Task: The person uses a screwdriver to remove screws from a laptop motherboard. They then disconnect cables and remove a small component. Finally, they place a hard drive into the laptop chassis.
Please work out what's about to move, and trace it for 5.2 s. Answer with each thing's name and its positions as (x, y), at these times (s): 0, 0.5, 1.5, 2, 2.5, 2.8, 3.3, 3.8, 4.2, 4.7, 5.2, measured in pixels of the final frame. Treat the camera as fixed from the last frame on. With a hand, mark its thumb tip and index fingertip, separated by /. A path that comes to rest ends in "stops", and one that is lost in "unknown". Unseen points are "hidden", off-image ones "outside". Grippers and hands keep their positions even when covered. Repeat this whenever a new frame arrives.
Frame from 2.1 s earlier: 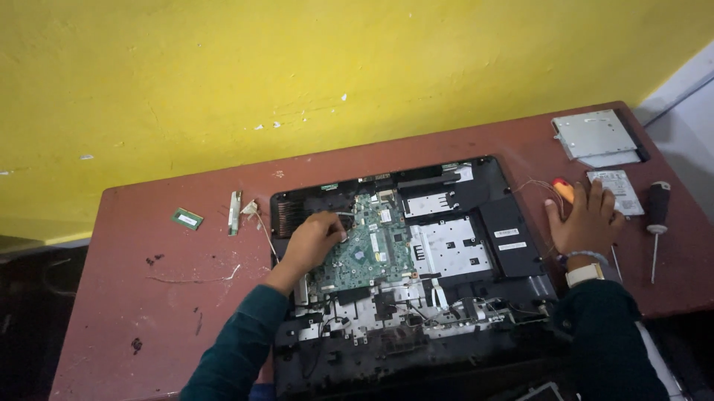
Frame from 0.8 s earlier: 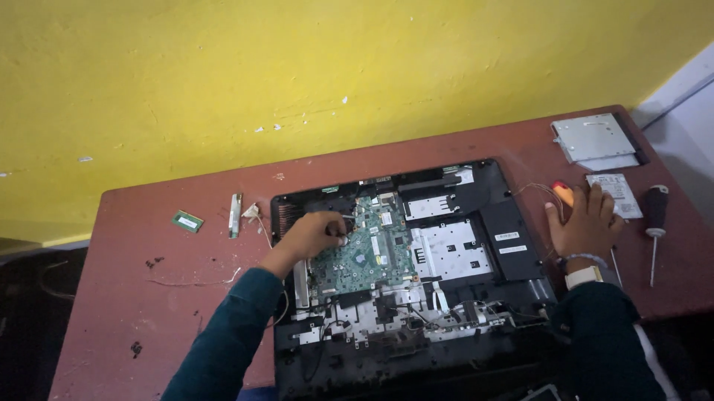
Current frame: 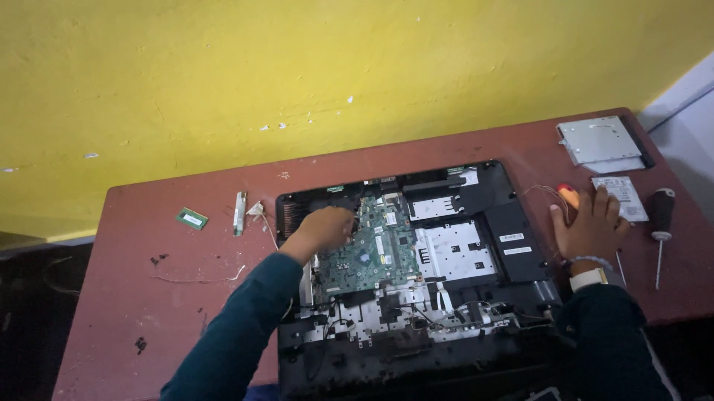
left hand: (344, 234)/(344, 235) (345, 238)/(345, 231) (268, 352)/(269, 344) (268, 352)/(267, 353) (268, 345)/(265, 348) (269, 343)/(269, 340) (338, 217)/(321, 199) (350, 218)/(342, 202) (351, 214)/(344, 194) (329, 216)/(330, 202) (330, 209)/(331, 199)
right hand: (555, 210)/(584, 191) (556, 211)/(585, 194) (575, 197)/(590, 192) unknown

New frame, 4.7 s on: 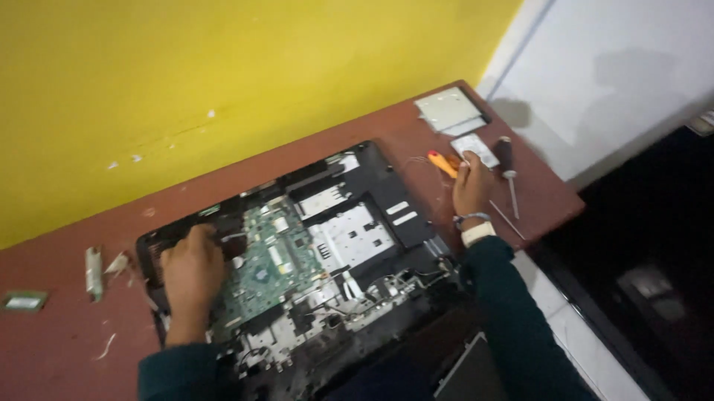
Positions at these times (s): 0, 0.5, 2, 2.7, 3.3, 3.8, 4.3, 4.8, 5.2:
green RAM module: (25, 301) (25, 301) (263, 268) (267, 267) stops
left hand: (212, 250)/(208, 234) (207, 242)/(205, 232) (265, 294)/(253, 240) (272, 287)/(261, 246) (269, 287)/(263, 249) (268, 287)/(261, 248) (272, 287)/(268, 247) (275, 287)/(267, 255) (267, 278)/(260, 252)
right hand: (464, 163)/(464, 152) (474, 167)/(479, 160) (286, 271)/(287, 265) (292, 266)/(292, 263) (296, 277)/(293, 279) (303, 274)/(294, 279) (305, 272)/(290, 277) (306, 263)/(292, 268) (300, 262)/(289, 267)

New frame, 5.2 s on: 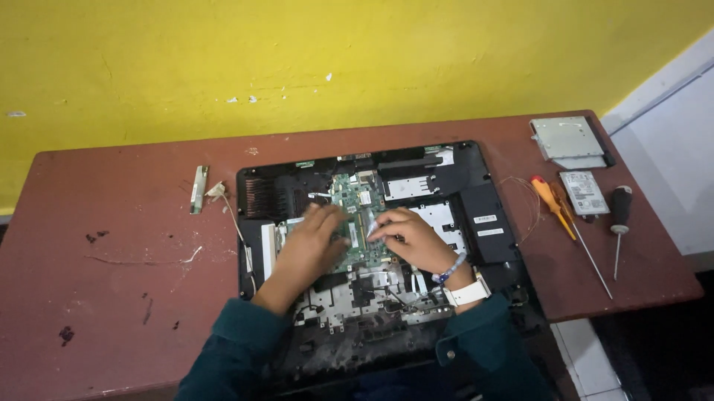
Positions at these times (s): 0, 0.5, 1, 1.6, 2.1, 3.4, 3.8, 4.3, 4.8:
left hand: (348, 243)/(351, 216) (353, 248)/(342, 227) (349, 240)/(345, 216) (345, 245)/(337, 229) (352, 261)/(348, 238) (350, 269)/(354, 246) (363, 270)/(355, 246) (313, 286)/(304, 258) (220, 309)/(225, 305)
right hand: (384, 238)/(371, 240) (384, 237)/(370, 239) (381, 235)/(371, 238) (383, 235)/(371, 238) (383, 234)/(374, 240) (382, 229)/(367, 238) (378, 220)/(365, 205) (366, 241)/(355, 227) (379, 219)/(367, 218)

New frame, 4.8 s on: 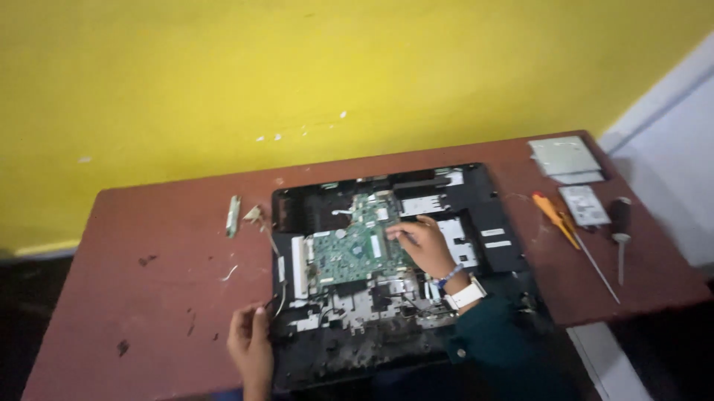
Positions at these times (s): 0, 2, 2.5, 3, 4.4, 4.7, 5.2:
silver hard drive with white label: (583, 206) (583, 206) (580, 194) (524, 168) (437, 209) stops
left hand: (258, 311)/(262, 309) (281, 283)/(277, 284) unknown
right hand: (396, 232)/(386, 231) (454, 204)/(447, 196) (569, 204)/(594, 196) (530, 192)/(539, 153) (449, 192)/(462, 202) (446, 188)/(462, 203) (440, 191)/(458, 203)

